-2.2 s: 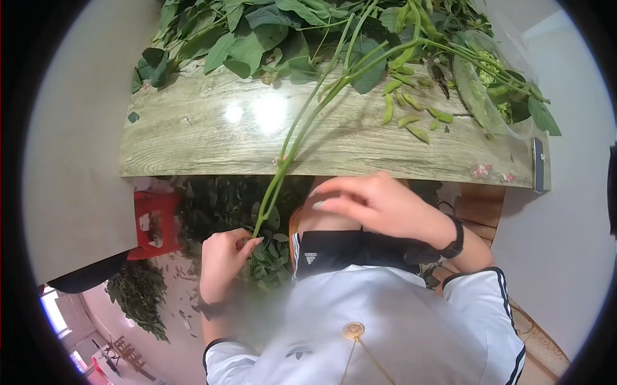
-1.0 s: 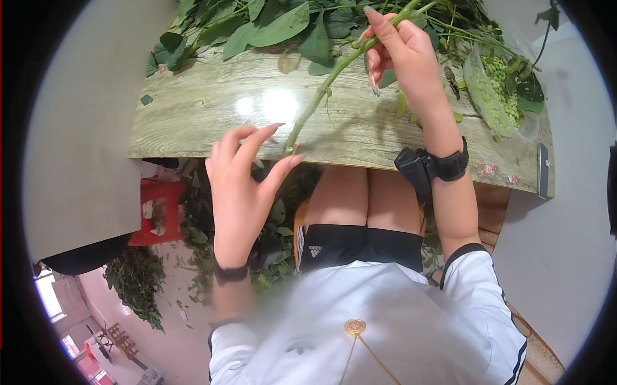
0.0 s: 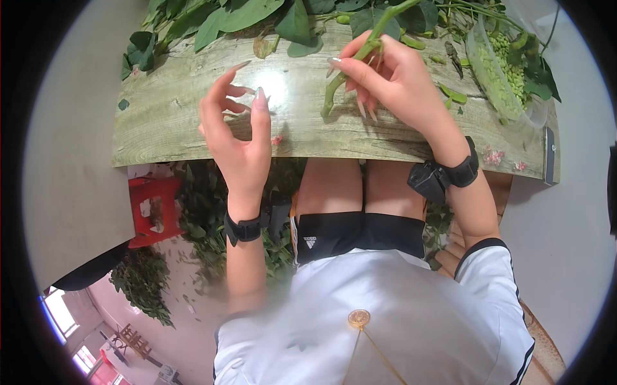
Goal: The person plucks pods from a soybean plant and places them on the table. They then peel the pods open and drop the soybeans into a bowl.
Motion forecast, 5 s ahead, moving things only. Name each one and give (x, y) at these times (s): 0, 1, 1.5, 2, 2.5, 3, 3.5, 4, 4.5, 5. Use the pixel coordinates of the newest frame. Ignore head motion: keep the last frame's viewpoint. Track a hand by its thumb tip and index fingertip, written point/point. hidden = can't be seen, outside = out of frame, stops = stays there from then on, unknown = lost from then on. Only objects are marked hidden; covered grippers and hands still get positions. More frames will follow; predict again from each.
leafy soybean plant stalk: (388, 17) (389, 20) (365, 2) outside outside outside outside (189, 66) outside outside
left hand: (264, 96)/(237, 70) (269, 100)/(241, 77) (261, 100)/(235, 77) (245, 104)/(233, 81) (222, 95)/(214, 73) (231, 111)/(225, 90) (225, 120)/(223, 99) (147, 365)/(119, 334) (263, 196)/(223, 166) (292, 35)/outside
right hand: (342, 64)/(341, 63) (342, 76)/(349, 66) (321, 60)/(327, 54) (323, 29)/(328, 34) (329, 20)/(327, 28) (332, 40)/(336, 47) (320, 45)/(325, 49) (181, 150)/(191, 141) (228, 180)/(229, 181) (204, 234)/(211, 227)

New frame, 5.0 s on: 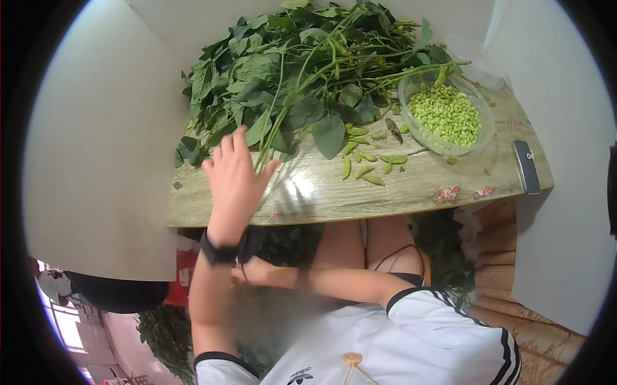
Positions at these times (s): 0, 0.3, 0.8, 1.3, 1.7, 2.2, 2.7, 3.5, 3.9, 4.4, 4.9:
leafy soybean plant stalk: (289, 101) (295, 99) (286, 126) (285, 123) (304, 118) (296, 113) (294, 100) (299, 105) (296, 104) (289, 105) (287, 100)
green soybean pod: hidden hidden hidden (297, 97) (327, 97) hidden hidden hidden hidden hidden hidden
left hand: (264, 156)/(248, 138) (259, 157)/(250, 159) (221, 214)/(214, 216) (268, 148)/(254, 132) (299, 123)/(291, 126) (302, 121)/(287, 123) (300, 107)/(293, 119) (303, 112)/(297, 125) (301, 108)/(294, 120) (294, 108)/(290, 123) (288, 106)/(288, 117)
right hand: (229, 274)/(235, 272) (290, 268)/(287, 250) (324, 101)/(327, 87) (295, 106)/(301, 101) (340, 95)/(339, 94) (370, 143)/(371, 132) (303, 90)/(306, 87) (324, 86)/(322, 84) (330, 79)/(322, 76) (363, 136)/(358, 128) (300, 105)/(298, 100)

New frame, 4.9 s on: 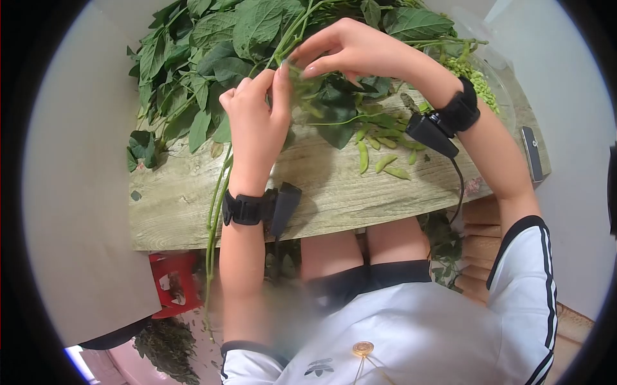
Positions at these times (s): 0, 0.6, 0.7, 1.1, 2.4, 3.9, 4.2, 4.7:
leafy soybean plant stalk: (283, 64) (300, 68) (287, 70) (285, 70) (234, 56) (106, 303) (162, 358) hidden
left hand: (286, 74)/(284, 90) (302, 77)/(292, 101) (296, 77)/(285, 101) (293, 73)/(283, 102) (200, 39)/(211, 75) unknown
right hand: (307, 72)/(298, 64) (330, 56)/(325, 58) (361, 29)/(355, 26) (388, 117)/(390, 104) (417, 68)/(419, 64) (427, 113)/(418, 98) (442, 135)/(434, 116) (467, 144)/(461, 127)

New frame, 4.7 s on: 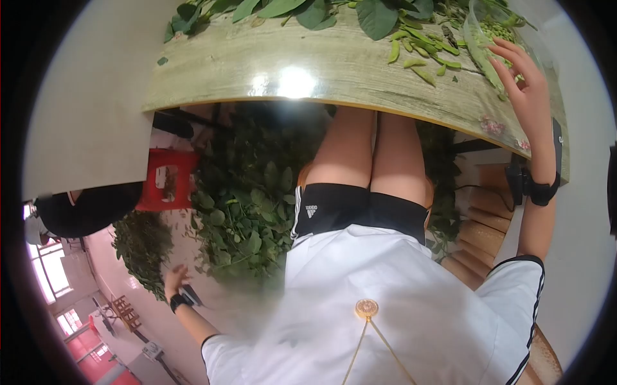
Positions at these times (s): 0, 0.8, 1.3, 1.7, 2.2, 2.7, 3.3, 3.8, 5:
left hand: (184, 265)/(184, 263) (166, 226)/(167, 217) (227, 130)/(233, 101) (309, 23)/outside outside outside outside (423, 10)/(425, 0) (362, 12)/(376, 3)
right hand: (494, 62)/(491, 49) (491, 67)/(481, 46) (484, 61)/(515, 25) (488, 92)/(497, 67) (485, 96)/(481, 87) stops

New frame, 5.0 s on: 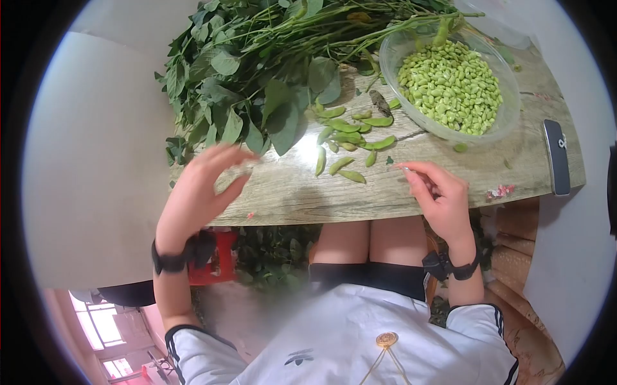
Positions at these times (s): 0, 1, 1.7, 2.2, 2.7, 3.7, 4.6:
green soybean pod: hidden hidden hidden hidden (337, 127) (324, 111) (320, 109)
left hand: (244, 179)/(254, 158) (280, 128)/(286, 118) (214, 279)/(212, 256) (292, 196)/(279, 183) (330, 141)/(326, 134) (309, 104)/(309, 137) (310, 112)/(310, 126)
right hand: (410, 178)/(404, 166) (410, 176)/(405, 164) (410, 170)/(405, 161) (379, 161)/(372, 143) (345, 133)/(339, 119) (320, 120)/(325, 107) (321, 121)/(331, 108)

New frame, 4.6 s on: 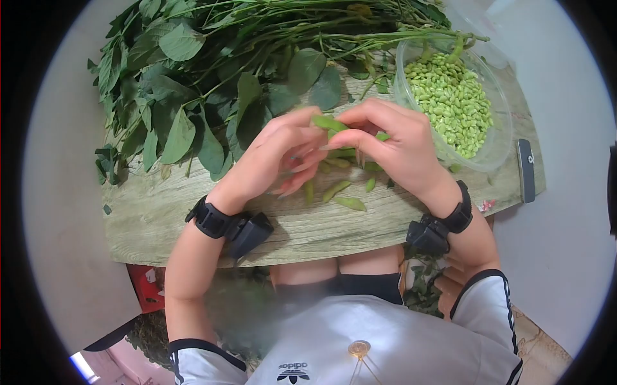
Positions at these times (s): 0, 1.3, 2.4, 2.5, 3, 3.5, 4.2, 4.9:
green soybean pod: (330, 124) (325, 127) (321, 122) (320, 121) (347, 154) hidden hidden hidden
left hand: (314, 126)/(312, 146) (311, 126)/(337, 143) (305, 101)/(311, 142) (308, 100)/(312, 141) (339, 119)/(326, 165) (305, 100)/(300, 138) (319, 116)/(319, 144) (331, 137)/(330, 172)
right hand: (334, 142)/(345, 123) (335, 143)/(349, 130) (332, 137)/(335, 133) (332, 137)/(337, 132) (349, 170)/(367, 170) (494, 87)/(494, 109) (514, 140)/(511, 144) (440, 229)/(435, 207)

